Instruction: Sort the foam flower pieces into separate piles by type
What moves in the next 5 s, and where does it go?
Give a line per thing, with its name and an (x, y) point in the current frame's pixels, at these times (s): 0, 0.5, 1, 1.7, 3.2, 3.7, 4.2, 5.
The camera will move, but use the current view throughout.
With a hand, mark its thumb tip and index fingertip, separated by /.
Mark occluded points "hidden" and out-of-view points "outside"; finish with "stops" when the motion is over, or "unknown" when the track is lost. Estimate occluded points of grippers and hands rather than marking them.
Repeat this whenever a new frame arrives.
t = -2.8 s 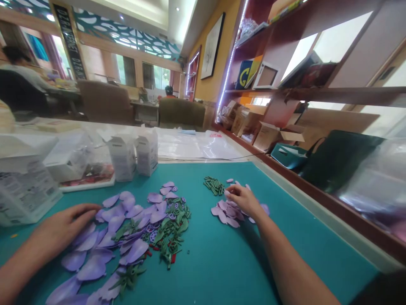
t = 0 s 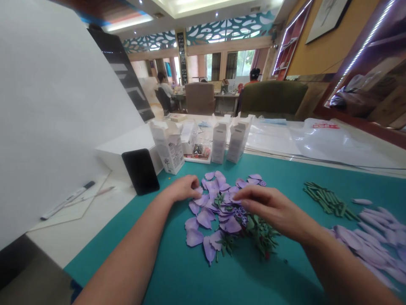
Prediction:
left hand: (199, 196)/(198, 189) (203, 185)/(199, 187) (224, 210)/(225, 211) (220, 199)/(220, 204) unknown

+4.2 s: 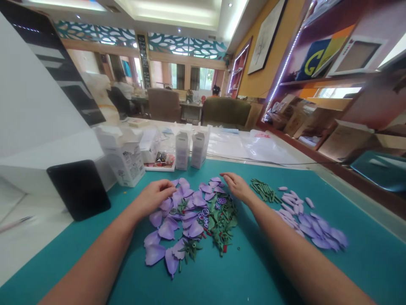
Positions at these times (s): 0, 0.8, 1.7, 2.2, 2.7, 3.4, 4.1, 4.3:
pile of broad purple petals: (174, 219) (171, 222) (175, 221) (178, 228) (191, 216) (193, 214) (203, 225) (203, 225)
pile of green leaves and sepals: (221, 220) (221, 220) (221, 220) (222, 226) (224, 225) (221, 224) (226, 228) (226, 228)
left hand: (179, 189)/(175, 194) (165, 184)/(169, 183) (168, 186)/(171, 182) (172, 287)/(175, 218) (185, 256)/(184, 205) (210, 229)/(212, 210) (189, 248)/(191, 243) (190, 259)/(193, 255)
right hand: (224, 177)/(219, 176) (185, 191)/(183, 188) (215, 186)/(208, 184) (232, 202)/(227, 194) (233, 203)/(227, 196) (229, 202)/(225, 192) (236, 198)/(228, 193) (234, 199)/(227, 195)

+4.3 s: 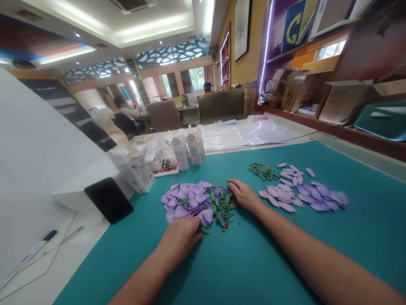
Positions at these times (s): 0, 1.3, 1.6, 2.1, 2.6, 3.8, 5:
left hand: (196, 236)/(199, 233) (189, 201)/(187, 196) (189, 202)/(188, 198) (199, 195)/(200, 193) (194, 187)/(195, 186) (209, 196)/(211, 195) (202, 199)/(209, 200)

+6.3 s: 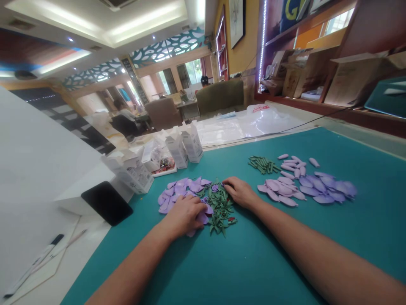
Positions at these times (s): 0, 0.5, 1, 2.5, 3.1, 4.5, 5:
left hand: (202, 224)/(207, 214) (204, 211)/(204, 216) (191, 198)/(191, 204) (204, 190)/(205, 192) (203, 188)/(206, 186) (210, 181)/(210, 176) (198, 184)/(198, 179)
right hand: (226, 185)/(221, 185) (226, 186)/(221, 185) (226, 186)/(221, 186) (221, 186)/(217, 182) (216, 189)/(213, 190) (222, 181)/(219, 184) (222, 182)/(219, 184)

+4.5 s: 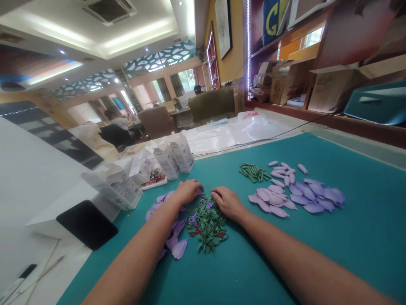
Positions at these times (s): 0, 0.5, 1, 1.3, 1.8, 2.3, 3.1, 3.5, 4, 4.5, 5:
left hand: (201, 193)/(201, 187) (189, 197)/(189, 192) (189, 205)/(192, 207) (197, 199)/(203, 198) (185, 207)/(191, 201) (181, 207)/(188, 199) (192, 208)/(194, 210) (180, 228)/(184, 223) (176, 229)/(179, 230) (175, 239)/(180, 238) (186, 232)/(189, 234)
right hand: (212, 193)/(210, 196) (212, 194)/(210, 197) (212, 195)/(210, 196) (208, 200)/(204, 198) (206, 204)/(202, 204) (205, 204)/(203, 205) stops

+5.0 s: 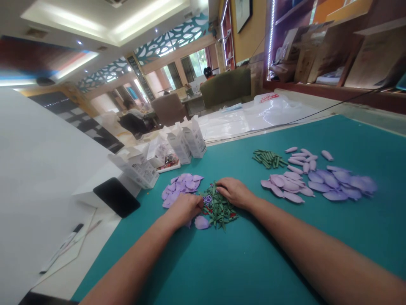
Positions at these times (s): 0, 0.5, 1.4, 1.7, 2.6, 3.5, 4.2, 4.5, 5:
pile of green leaves and sepals: (219, 206) (219, 206) (219, 206) (219, 206) (219, 206) (219, 206) (219, 206) (219, 206) (223, 196)
left hand: (197, 209)/(201, 211) (184, 203)/(187, 206) (198, 207)/(198, 210) (202, 224)/(198, 221) (194, 216)/(195, 219) (190, 207)/(191, 207) (200, 195)/(203, 197) (193, 191)/(197, 183) (188, 216)/(184, 192)
right hand: (217, 189)/(215, 188) (217, 189)/(215, 189) (217, 189)/(215, 188) (217, 189)/(215, 188) (217, 190)/(215, 188) (217, 186)/(214, 185) (219, 186)/(216, 185) (220, 184)/(216, 183) (206, 246)/(194, 210)

